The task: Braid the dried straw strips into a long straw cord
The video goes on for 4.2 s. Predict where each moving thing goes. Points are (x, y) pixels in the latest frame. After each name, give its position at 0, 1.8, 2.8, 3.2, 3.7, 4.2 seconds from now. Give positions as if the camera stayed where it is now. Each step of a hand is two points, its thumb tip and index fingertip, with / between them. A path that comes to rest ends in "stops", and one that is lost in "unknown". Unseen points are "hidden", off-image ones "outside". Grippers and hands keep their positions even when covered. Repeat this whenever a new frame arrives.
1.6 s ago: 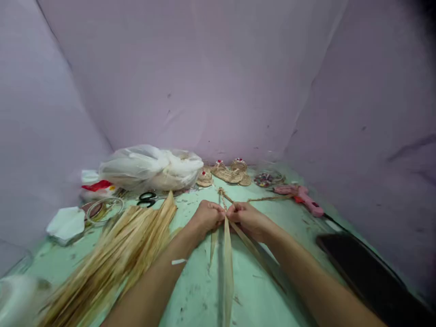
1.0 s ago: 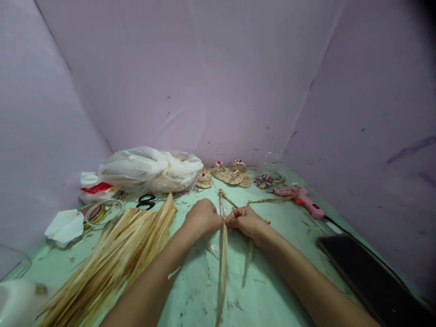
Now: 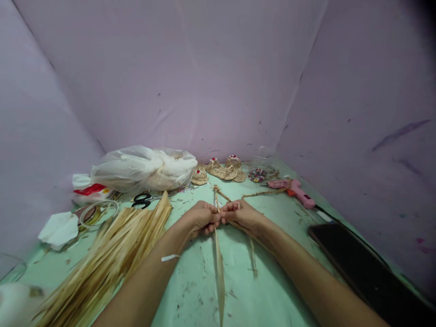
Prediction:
left hand: (224, 218)/(223, 222) (219, 223)/(218, 224) (227, 233)/(226, 231) (221, 225)/(226, 227) (218, 227)/(220, 229) (217, 228)/(216, 228)
right hand: (221, 221)/(220, 220) (221, 219)/(221, 221) (224, 224)/(225, 223) (221, 223)/(222, 223) (233, 225)/(230, 226) (224, 235)/(224, 238)

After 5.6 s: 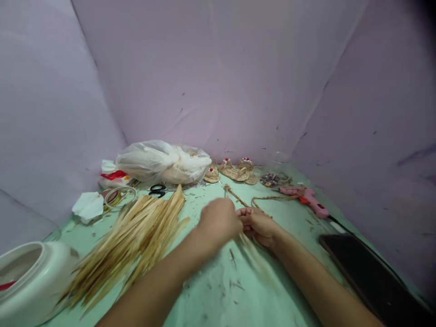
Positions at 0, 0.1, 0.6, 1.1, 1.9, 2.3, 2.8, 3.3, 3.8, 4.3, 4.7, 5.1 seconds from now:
braided straw cord: (227, 193) (230, 207) (229, 206) (230, 207) (227, 208) (227, 208) stops
dried straw strip: hidden hidden hidden hidden hidden hidden (181, 230) (205, 251) (206, 253) (209, 249) (228, 257) (238, 262)
left hand: (229, 215)/(230, 216) (223, 207)/(225, 208) (229, 226)/(228, 229) (229, 227)/(227, 224) (225, 228)/(224, 230) (192, 203)/(195, 206) (189, 210)/(190, 211) (217, 226)/(216, 227) (222, 225)/(222, 224) (224, 226)/(221, 226) (230, 224)/(224, 223) (240, 220)/(231, 218)
right hand: (234, 224)/(235, 221) (233, 223)/(234, 219) (232, 227)/(234, 225) (232, 241)/(230, 241) (229, 223)/(231, 230) (229, 223)/(232, 230) (229, 223)/(233, 229) (229, 221)/(232, 226) (230, 221)/(231, 226) (229, 222)/(231, 226) (229, 222)/(230, 226) (232, 222)/(230, 222)

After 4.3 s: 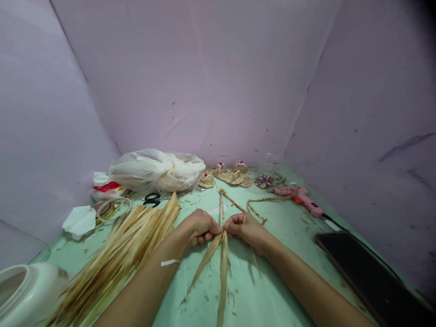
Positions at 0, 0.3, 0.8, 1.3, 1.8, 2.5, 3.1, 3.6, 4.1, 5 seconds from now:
dried straw strip: (206, 259) (224, 266) (234, 271) (253, 266) (256, 264) hidden hidden hidden hidden hidden
left hand: (220, 233)/(217, 233) (226, 230)/(219, 230) (235, 226)/(226, 224) (224, 232)/(224, 233) (223, 234)/(220, 232) (221, 236)/(223, 234) (224, 237)/(225, 238) (220, 241)/(221, 245) (233, 250)/(235, 250) (228, 237)/(229, 242)
right hand: (225, 228)/(227, 233) (225, 229)/(225, 233) (227, 228)/(226, 229) (227, 229)/(229, 232) (227, 228)/(229, 234) (227, 250)/(223, 251) (224, 232)/(226, 228) (228, 235)/(228, 241) (229, 235)/(230, 237) (226, 235)/(230, 238)

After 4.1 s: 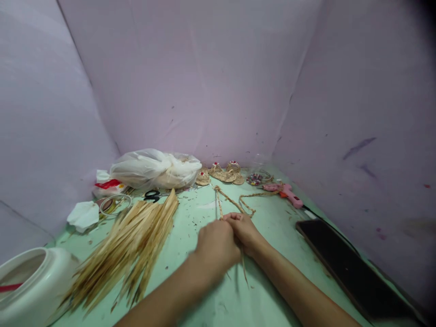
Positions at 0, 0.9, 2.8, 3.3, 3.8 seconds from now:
left hand: (226, 234)/(228, 234) (222, 225)/(223, 229) (217, 232)/(214, 232) (217, 220)/(218, 221) (215, 229)/(214, 233)
right hand: (223, 222)/(224, 224) (220, 222)/(224, 225) (221, 227)/(222, 230) (221, 230)/(222, 231) (226, 231)/(219, 233)

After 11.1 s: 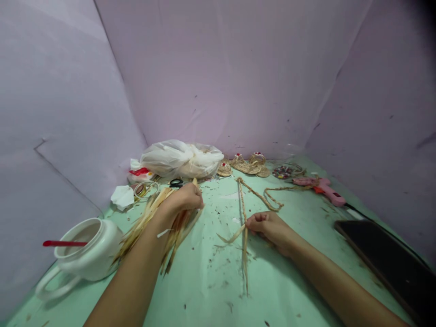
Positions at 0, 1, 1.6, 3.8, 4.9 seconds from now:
dried straw strip: (187, 229) (224, 261) (219, 254) (296, 269) (287, 279)
left hand: (201, 207)/(202, 207) (240, 226)/(240, 232) (241, 224)/(241, 228) (247, 227)/(250, 229) (247, 229)/(246, 228)
right hand: (246, 226)/(250, 230) (248, 225)/(251, 229) (248, 224)/(250, 228) (249, 223)/(252, 229) (254, 227)/(257, 233)

